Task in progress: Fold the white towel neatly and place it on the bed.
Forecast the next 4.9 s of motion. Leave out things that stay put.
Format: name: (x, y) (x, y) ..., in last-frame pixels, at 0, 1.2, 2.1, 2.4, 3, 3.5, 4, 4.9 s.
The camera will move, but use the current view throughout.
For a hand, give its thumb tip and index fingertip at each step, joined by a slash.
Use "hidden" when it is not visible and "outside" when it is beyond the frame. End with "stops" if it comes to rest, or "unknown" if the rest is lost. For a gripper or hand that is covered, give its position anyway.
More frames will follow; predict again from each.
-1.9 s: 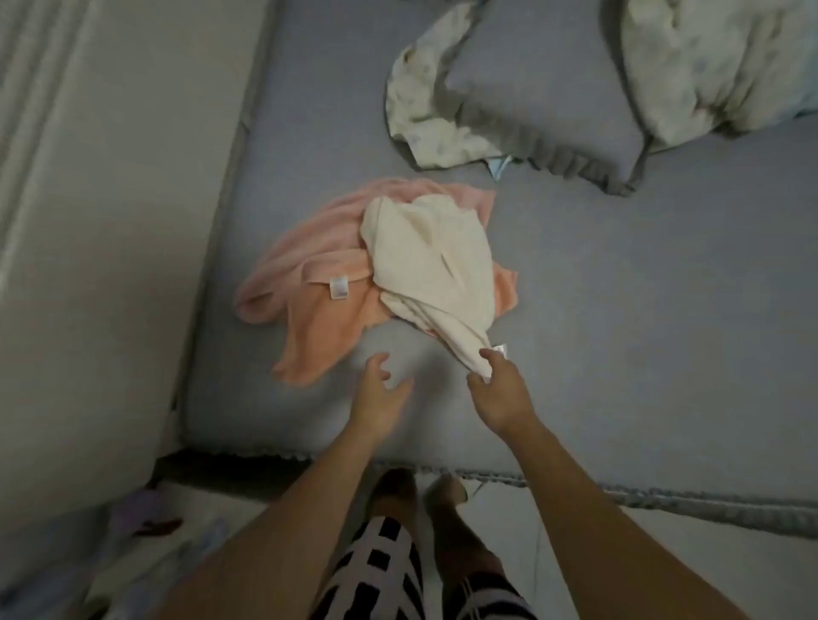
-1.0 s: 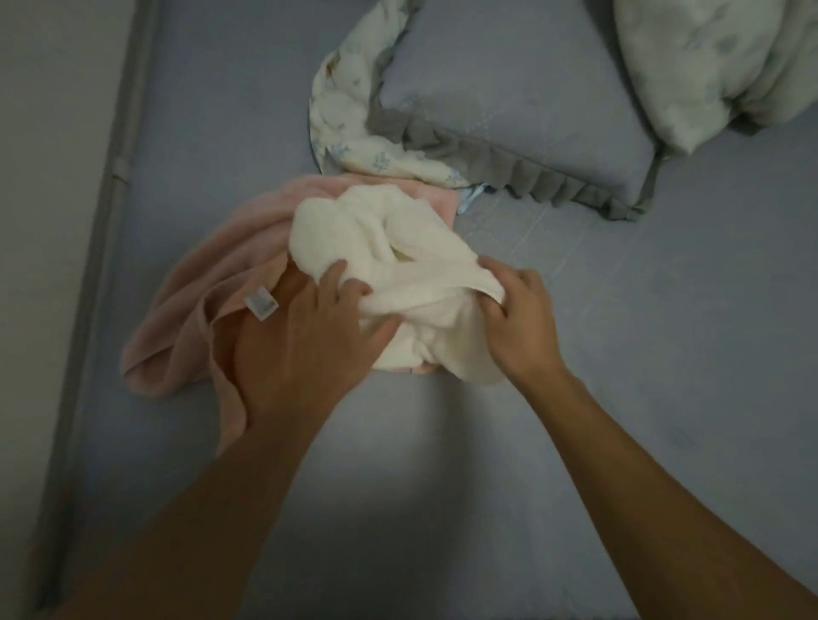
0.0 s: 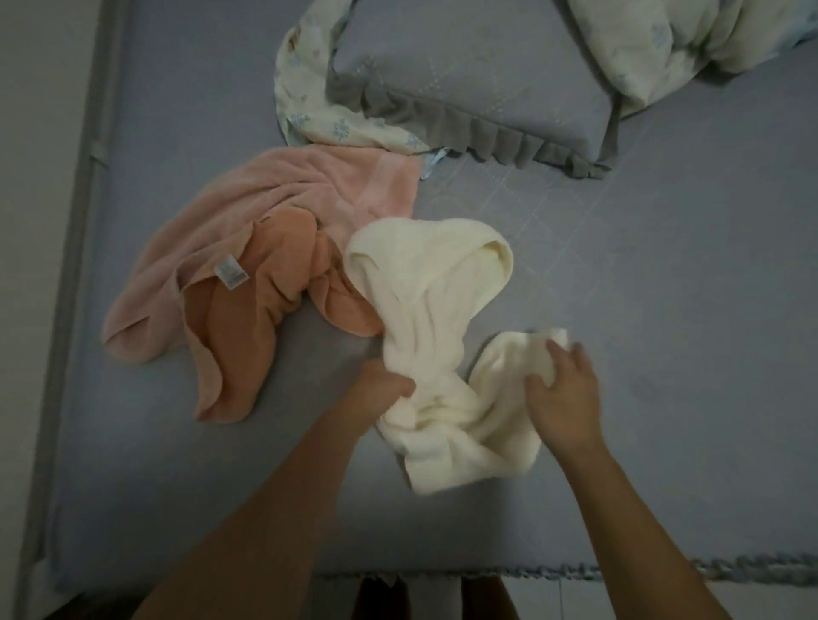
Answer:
white towel: (441, 364) (448, 398) (657, 300) (552, 400) (558, 399) (554, 390) (548, 384) (570, 381)
left hand: (413, 392)/(411, 372) (374, 435)/(398, 434) (336, 343)/(335, 321) (429, 495)/(428, 476) (439, 383)/(408, 360) (451, 339)/(445, 329) (429, 316)/(423, 324) (457, 321)/(465, 326)
right hand: (532, 377)/(548, 344) (528, 403)/(489, 403) outside (667, 465)/(662, 464) (645, 408)/(653, 389) (607, 306)/(626, 305) (637, 297)/(641, 299) (643, 309)/(633, 305)

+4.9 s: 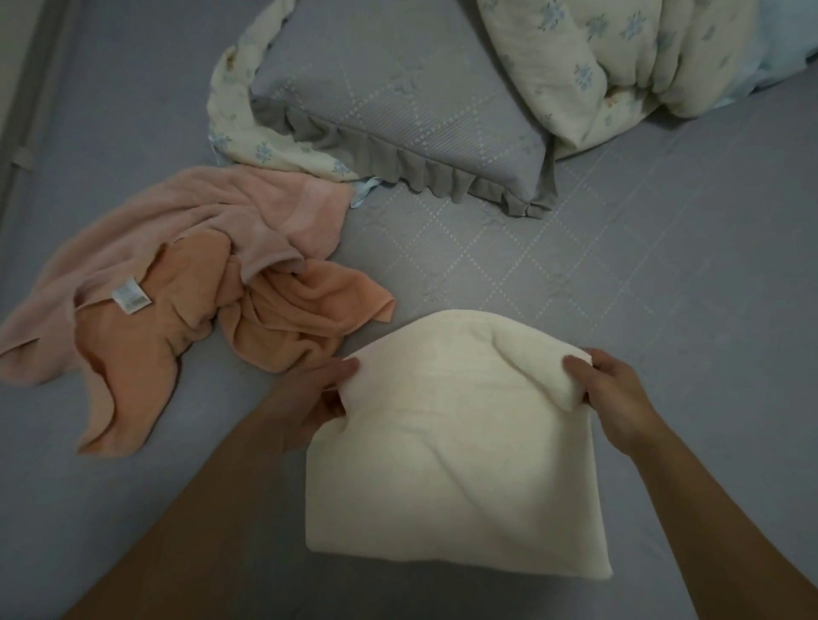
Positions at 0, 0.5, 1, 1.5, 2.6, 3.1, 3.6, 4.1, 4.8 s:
white towel: (458, 447) (454, 453) (456, 474) (426, 467) (360, 581) (380, 509) (386, 497) (287, 514) (284, 538)
left hand: (358, 366)/(366, 371) (337, 349)/(349, 346) (372, 377)/(382, 376) (159, 308)/(170, 295) (213, 555)/(223, 564) (272, 459)/(269, 439) (274, 470)/(258, 463) (187, 579)/(199, 555) (184, 608)/(181, 557)
right hand: (566, 364)/(559, 357) (579, 362)/(573, 356) (591, 398)/(573, 390) (717, 326)/(691, 311) (521, 584)/(520, 597) (514, 455)/(522, 457) (515, 490)/(536, 499) (417, 436)/(443, 421) outside

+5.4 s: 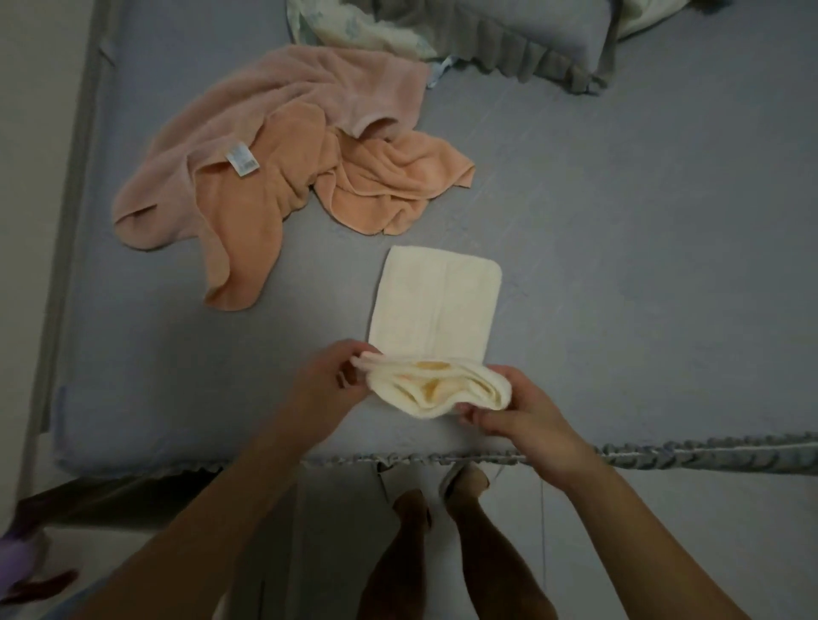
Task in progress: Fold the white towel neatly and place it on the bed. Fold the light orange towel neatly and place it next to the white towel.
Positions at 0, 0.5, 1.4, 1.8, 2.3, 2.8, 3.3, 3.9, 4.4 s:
white towel: (435, 335) (447, 305) (440, 307) (480, 290) (577, 224) (570, 230) stops
light orange towel: (304, 176) (304, 176) (304, 176) (304, 176) (304, 176) (304, 176) (331, 210) (282, 245) (281, 293)
left hand: (375, 383)/(380, 362) (405, 251)/(393, 246) (410, 247)/(386, 265) (442, 235)/(442, 267) (506, 259)/(547, 207) (455, 212)/(465, 158) (406, 259)/(395, 247) (320, 259)/(324, 262) (260, 249)/(289, 252)
right hand: (475, 416)/(472, 380) (497, 273)/(500, 267) (493, 278)/(496, 294) (539, 262)/(532, 286) (552, 247)/(583, 208) (550, 247)/(570, 206) (456, 253)/(426, 264) (369, 243)/(343, 246) (310, 294)/(303, 307)

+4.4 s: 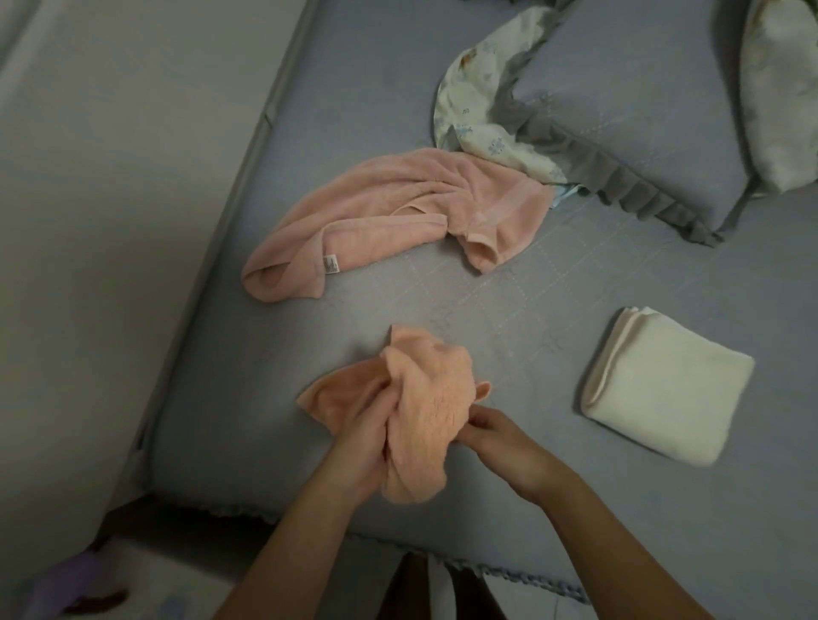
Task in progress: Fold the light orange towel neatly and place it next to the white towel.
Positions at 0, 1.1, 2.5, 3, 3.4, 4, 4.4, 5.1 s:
light orange towel: (409, 407) (438, 399) (468, 396) (483, 272) (482, 402) (467, 446) (464, 445) (483, 445)
left hand: (411, 375)/(422, 367) (447, 408)/(445, 401) (374, 423)/(381, 383) (223, 211)/(220, 183) (327, 496)/(326, 505) (371, 391)/(340, 378) (340, 366)/(347, 368) (396, 343)/(401, 348)
right hand: (438, 419)/(425, 424) (487, 408)/(480, 403) (560, 387)/(550, 400) (812, 222)/(800, 211) (655, 453)/(680, 504) (540, 390)/(540, 384) (511, 369)/(510, 372) (554, 367)/(556, 367)

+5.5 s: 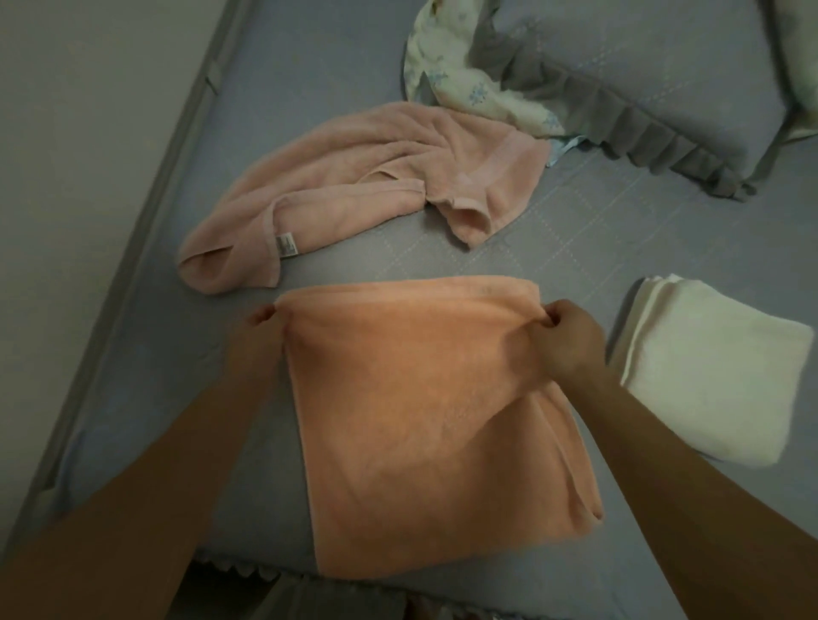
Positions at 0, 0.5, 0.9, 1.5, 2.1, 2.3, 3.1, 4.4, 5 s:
light orange towel: (432, 419) (432, 414) (436, 413) (434, 408) (437, 402) (445, 414) (453, 435) (451, 425) (446, 427)
left hand: (291, 308)/(298, 314) (290, 291)/(295, 303) (314, 290)/(317, 289) (313, 353)/(289, 348) (326, 481)/(319, 474) (343, 504)/(343, 505) (353, 567)/(346, 563) (306, 316)/(300, 307) (404, 459)/(396, 409)
right hand: (539, 327)/(537, 319) (543, 292)/(536, 297) (538, 291)/(539, 291) (541, 346)/(557, 344) (584, 450)/(597, 466) (599, 501)/(606, 501) (611, 495)/(606, 483) (532, 287)/(541, 271) (497, 442)/(506, 390)

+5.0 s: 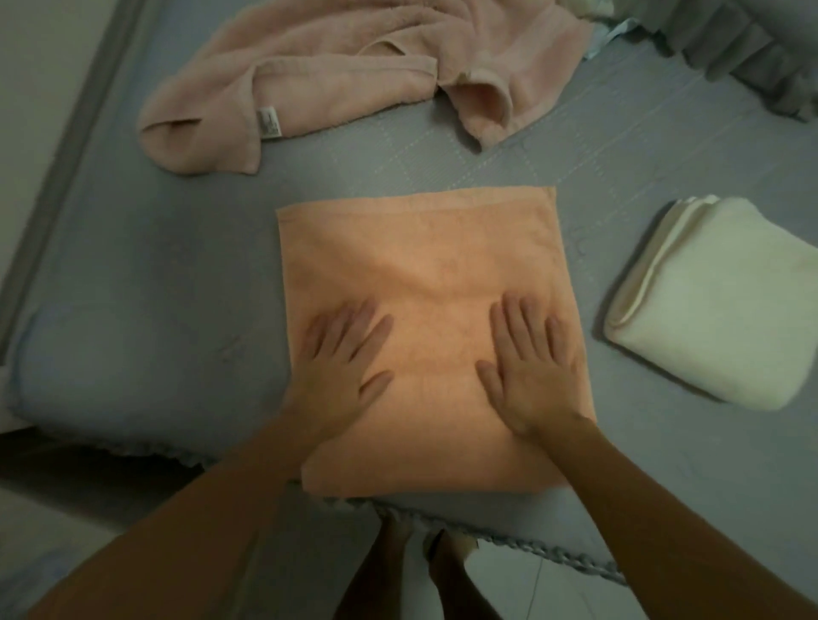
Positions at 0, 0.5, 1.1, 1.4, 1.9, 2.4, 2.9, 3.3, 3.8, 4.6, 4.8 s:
light orange towel: (432, 343) (440, 342) (434, 384) (425, 327) (422, 282) (417, 275) (426, 291) (411, 315) (416, 355) (420, 304) (419, 285)
left hand: (384, 371)/(380, 320) (333, 471)/(306, 436) (261, 518)/(263, 514) (262, 409)/(279, 363) (279, 223)/(280, 241) (383, 248)/(379, 200) (342, 269)/(332, 244) (297, 322)/(291, 300) (380, 483)/(378, 463) (351, 311)/(343, 317) (353, 235)/(346, 238)
right hand: (484, 362)/(501, 309) (571, 459)/(581, 451) (607, 477)/(626, 455) (587, 351)/(567, 316) (552, 207)/(563, 228) (404, 265)/(406, 210) (533, 301)/(585, 252) (499, 322)/(524, 331) (449, 456)/(460, 448) (481, 310)/(490, 309) (469, 211)/(480, 236)

